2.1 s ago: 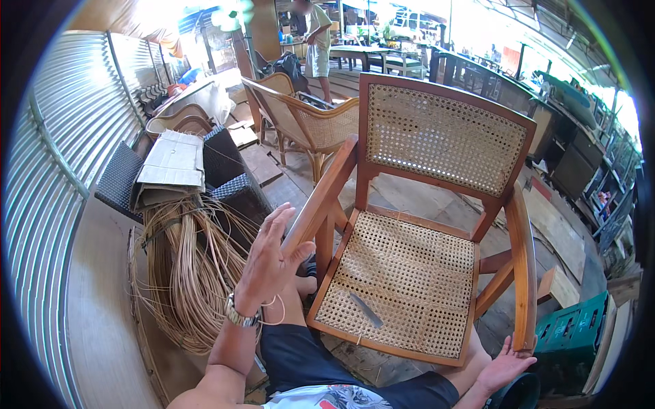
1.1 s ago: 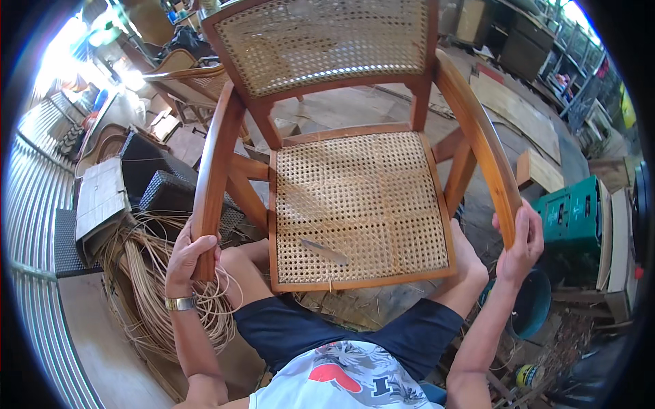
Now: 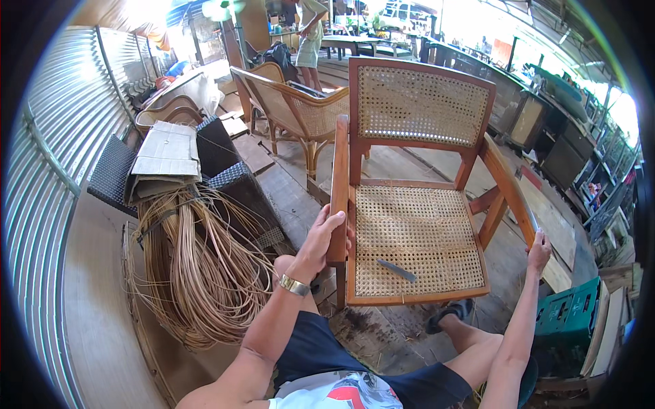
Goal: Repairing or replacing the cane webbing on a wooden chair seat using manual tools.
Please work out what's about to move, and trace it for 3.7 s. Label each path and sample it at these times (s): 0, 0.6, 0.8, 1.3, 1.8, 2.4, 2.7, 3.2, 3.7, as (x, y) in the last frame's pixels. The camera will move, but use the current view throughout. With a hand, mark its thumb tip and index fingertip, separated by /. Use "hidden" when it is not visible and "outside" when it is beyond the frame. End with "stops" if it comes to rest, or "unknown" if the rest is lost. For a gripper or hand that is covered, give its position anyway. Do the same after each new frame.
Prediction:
left hand: (341, 215)/(342, 210) (473, 237)/(480, 222) (481, 275)/(487, 262) (498, 390)/(519, 352) outside/(542, 382) outside/(554, 386) outside/(555, 376) (535, 392)/(567, 334) (531, 399)/(548, 352)
right hand: (542, 229)/(536, 234) (507, 237)/(519, 230) (457, 232)/(460, 225) (381, 252)/(386, 248) (403, 308)/(404, 299) (502, 208)/(503, 197) (540, 193)/(543, 191) (535, 197)/(538, 196) (489, 195)/(492, 190)

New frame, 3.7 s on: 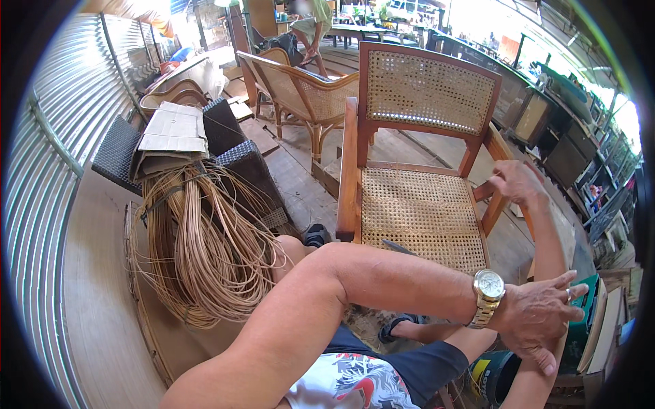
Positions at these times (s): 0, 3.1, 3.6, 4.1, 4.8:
left hand: (539, 379)/(552, 335) (512, 345)/(505, 336) (521, 336)/(497, 330) (516, 336)/(511, 329) (475, 368)/(519, 349)

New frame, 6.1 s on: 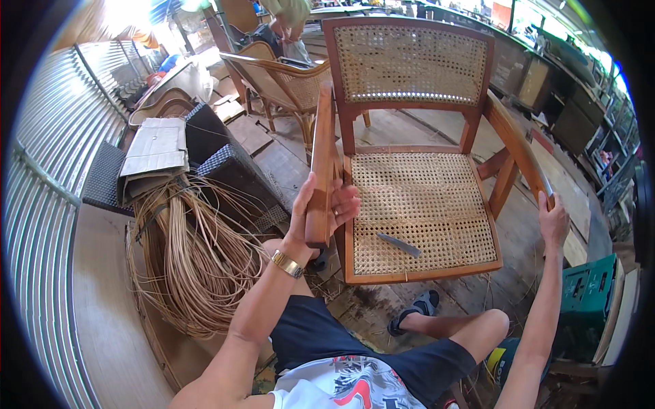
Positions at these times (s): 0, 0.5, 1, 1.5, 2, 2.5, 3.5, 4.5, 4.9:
wooden armchair with cane seat and back: (420, 210) (422, 217) (435, 229) stops
flat metal knife: (398, 244) (398, 244) (398, 244) (398, 244) (429, 257) (431, 252) (449, 217) (458, 215) (468, 223)
left hand: (311, 177)/(339, 184) (327, 162)/(363, 171) (370, 204)/(388, 217) (370, 209)/(382, 216) (363, 235)/(369, 224) (409, 324)/(397, 283) (338, 207)/(357, 203) (407, 250)/(392, 223) (411, 301)/(396, 262)

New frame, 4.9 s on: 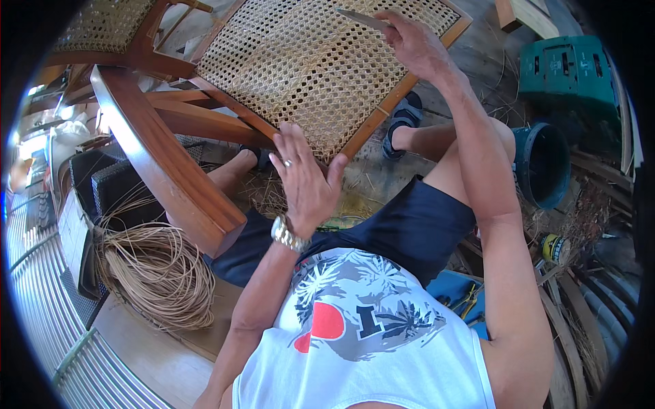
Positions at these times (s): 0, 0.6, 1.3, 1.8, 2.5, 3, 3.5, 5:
wooden armchair with cane seat and back: (319, 53) (319, 53) (319, 53) (319, 53) (319, 53) (319, 53) (319, 53) (336, 31)
flat metal knife: (364, 19) (391, 22) (374, 24) (556, 184) (477, 294) hidden hidden hidden
left hand: (341, 158)/(286, 128) (352, 231)/(342, 197) (336, 232)/(324, 203) (336, 216)/(332, 191) (342, 208)/(339, 186) (344, 211)/(336, 186) (210, 163)/(208, 150) (132, 92)/(150, 75)
right hand: (387, 31)/(379, 19) (414, 35)/(407, 22) (397, 35)/(404, 29) (534, 198)/(522, 192) (470, 308)/(472, 305) (502, 292)/(510, 291) (500, 65)/(506, 60) (444, 36)/(435, 53)

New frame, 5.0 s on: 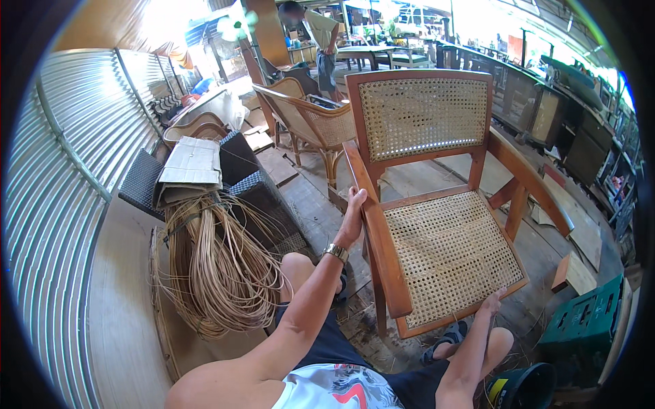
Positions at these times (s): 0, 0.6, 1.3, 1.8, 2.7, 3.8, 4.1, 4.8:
wooden armchair with cane seat and back: (450, 254) (450, 254) (432, 252) stops
left hand: (360, 189)/(367, 191) (358, 190)/(364, 190) (337, 195)/(361, 202) (350, 240)/(357, 242) (359, 253)/(367, 251) (359, 257)/(370, 259) (358, 255)/(369, 258) (350, 256)/(359, 260)
right hand: (505, 286)/(493, 297) (499, 289)/(494, 282) (492, 275)/(487, 278) (386, 242)/(393, 221) (435, 188)/(451, 181) (435, 180)/(450, 175) (398, 197)/(413, 188) (357, 218)/(366, 205)

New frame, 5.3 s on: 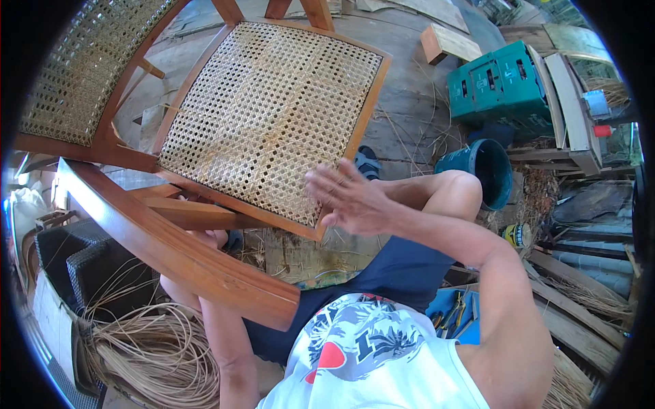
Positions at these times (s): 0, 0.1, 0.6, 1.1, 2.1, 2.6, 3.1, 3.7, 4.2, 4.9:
left hand: (193, 208)/(202, 202) (192, 206)/(202, 200) (194, 211)/(203, 206) (193, 209)/(202, 204) (246, 247)/(247, 254) (350, 243)/(346, 240) (344, 154)/(324, 133) (340, 141)/(324, 126) (336, 133)/(323, 123) (331, 143)/(310, 119)
right hand: (322, 223)/(309, 186) (334, 211)/(324, 171) (374, 115)/(391, 91) (338, 130)/(338, 97) (358, 99)/(362, 99) (350, 110)/(357, 113) (351, 110)/(356, 113) (351, 105)/(355, 112) (345, 104)/(352, 111) (340, 119)/(345, 121)

